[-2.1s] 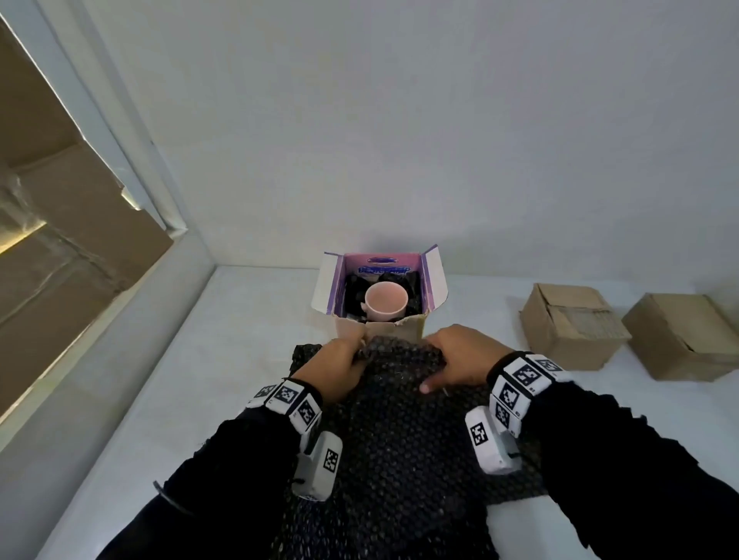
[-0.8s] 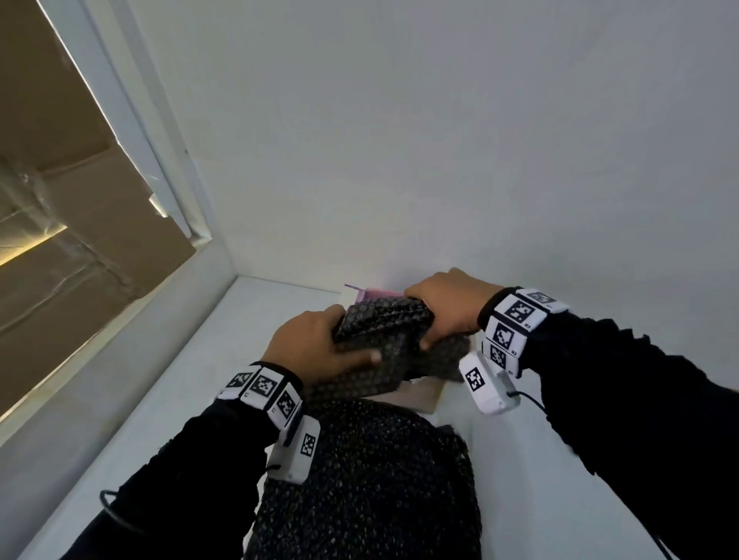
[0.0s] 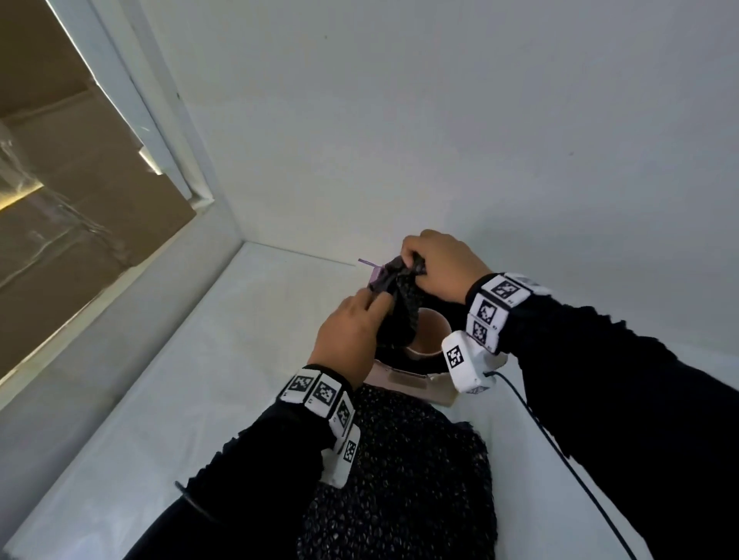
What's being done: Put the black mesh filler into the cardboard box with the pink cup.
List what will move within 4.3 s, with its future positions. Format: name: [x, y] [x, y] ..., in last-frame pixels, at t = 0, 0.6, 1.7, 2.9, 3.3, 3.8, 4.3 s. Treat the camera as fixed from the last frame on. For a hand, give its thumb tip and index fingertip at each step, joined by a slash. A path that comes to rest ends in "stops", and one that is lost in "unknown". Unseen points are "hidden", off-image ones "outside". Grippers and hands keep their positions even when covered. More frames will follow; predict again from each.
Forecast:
left hand: [366, 335]/[381, 315] [384, 331]/[384, 333] [390, 329]/[399, 312] [366, 386]/[377, 365] [378, 367]/[386, 335] [381, 359]/[384, 336] [375, 377]/[392, 366]
right hand: [423, 274]/[409, 266] [419, 297]/[398, 291] [417, 315]/[409, 304] [446, 333]/[448, 322] [420, 330]/[413, 305] [423, 330]/[412, 305] [456, 336]/[444, 330]

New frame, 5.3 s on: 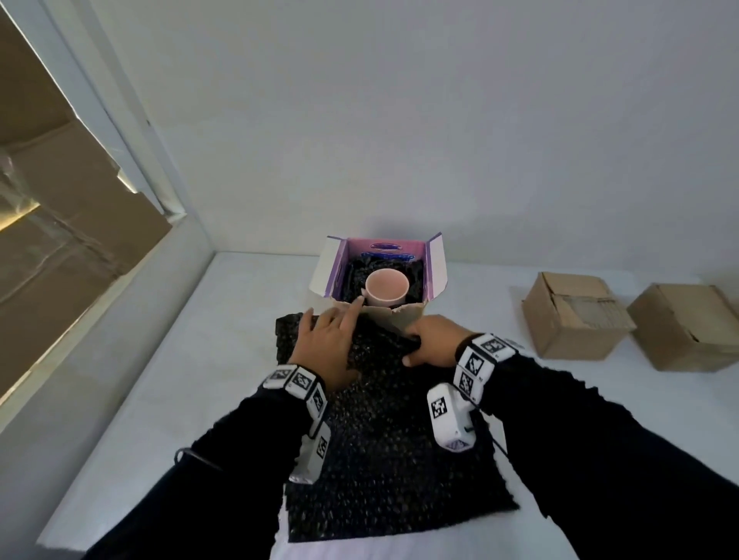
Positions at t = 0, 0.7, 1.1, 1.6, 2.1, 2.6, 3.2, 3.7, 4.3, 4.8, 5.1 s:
large black mesh sheet: [387, 430] [390, 141] [386, 224] [379, 269] [380, 273] [386, 270] [385, 272] [383, 270] [377, 270] [386, 282] [384, 286]
left hand: [360, 368]/[356, 301] [318, 151]/[327, 116] [339, 265]/[342, 250] [372, 297]/[361, 302] [348, 295]/[308, 274] [362, 299]/[355, 307] [370, 302]/[358, 308] [363, 269]/[352, 270] [331, 234]/[331, 218] [357, 265]/[367, 240] [376, 264]/[364, 275]
right hand: [403, 359]/[406, 345] [463, 133]/[451, 98] [419, 263]/[419, 251] [392, 296]/[402, 297] [389, 304]/[399, 308] [387, 301]/[394, 299] [435, 254]/[425, 248] [407, 278]/[401, 278] [404, 286]/[401, 281] [414, 263]/[405, 250] [403, 271]/[397, 262]

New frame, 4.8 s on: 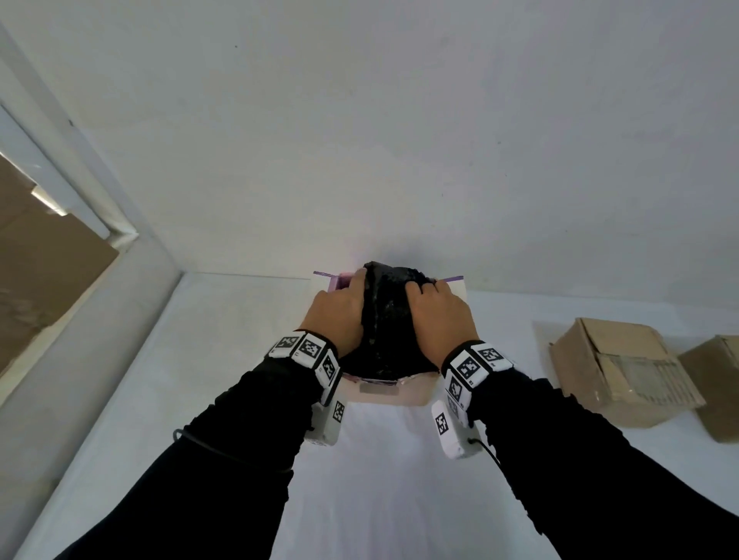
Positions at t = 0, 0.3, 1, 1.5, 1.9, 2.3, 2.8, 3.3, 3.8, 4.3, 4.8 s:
large black mesh sheet: [387, 321] [384, 324] [383, 332] [382, 330] [380, 326] [382, 318] [373, 326] [374, 334] [374, 336] [378, 336] [378, 352]
left hand: [351, 312]/[365, 277] [376, 312]/[360, 319] [346, 315]/[347, 313] [352, 323]/[352, 318] [376, 379]/[345, 368] [371, 359]/[350, 361] [354, 354]/[348, 288] [374, 346]/[359, 318] [367, 345]/[352, 311] [367, 360]/[344, 354] [330, 416]/[332, 397]
right hand: [424, 311]/[413, 292] [409, 317]/[402, 304] [418, 303]/[416, 308] [414, 313]/[411, 315] [396, 388]/[428, 366] [406, 364]/[410, 352] [383, 336]/[375, 294] [391, 342]/[382, 308] [394, 335]/[391, 304] [386, 356]/[400, 336] [399, 402]/[388, 395]

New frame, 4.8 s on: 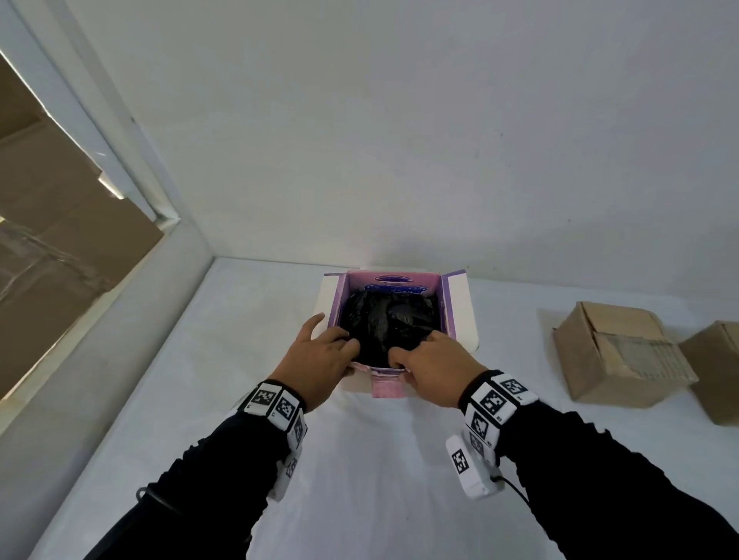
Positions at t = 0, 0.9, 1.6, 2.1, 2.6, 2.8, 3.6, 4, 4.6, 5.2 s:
left hand: [344, 379]/[346, 361] [347, 329]/[351, 326] [347, 328]/[353, 320] [384, 336]/[363, 331] [387, 338]/[369, 293] [379, 340]/[374, 303] [355, 331]/[357, 320] [353, 319]/[353, 320] [359, 327]/[353, 303] [342, 348]/[363, 322]
right hand: [406, 366]/[396, 361] [424, 330]/[423, 309] [395, 330]/[378, 312] [410, 339]/[403, 335] [414, 339]/[411, 299] [412, 336]/[414, 304] [435, 330]/[436, 327] [438, 314]/[433, 323] [435, 321]/[438, 300] [443, 329]/[439, 320]

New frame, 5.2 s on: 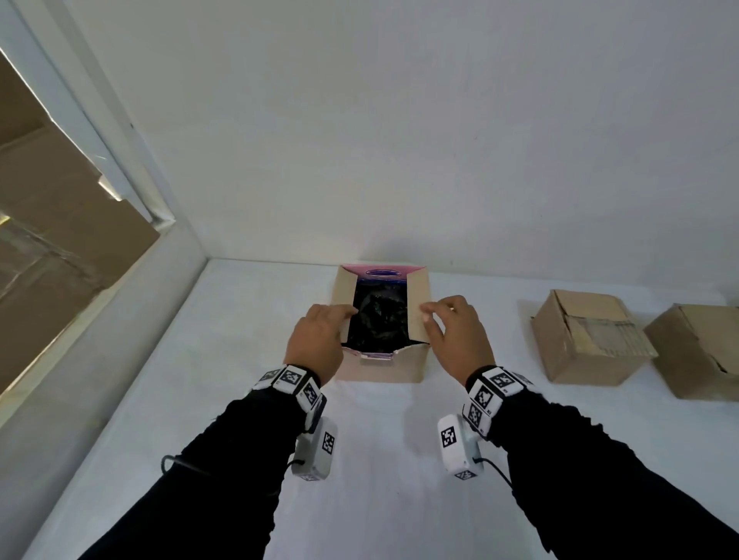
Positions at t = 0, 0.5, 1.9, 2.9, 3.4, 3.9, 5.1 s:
cardboard box with pink and purple lining: [382, 323] [380, 321] [384, 345] [383, 345] [383, 344] [384, 344] [429, 313]
left hand: [334, 336]/[353, 311] [330, 329]/[333, 290] [339, 346]/[332, 344] [349, 375]/[347, 365] [358, 372]/[354, 361] [368, 380]/[353, 358] [398, 340]/[401, 326]
right hand: [427, 315]/[424, 308] [425, 275]/[422, 282] [431, 355]/[435, 345] [391, 392]/[397, 383] [394, 373]/[394, 370] [398, 377]/[397, 377] [455, 349]/[458, 326]

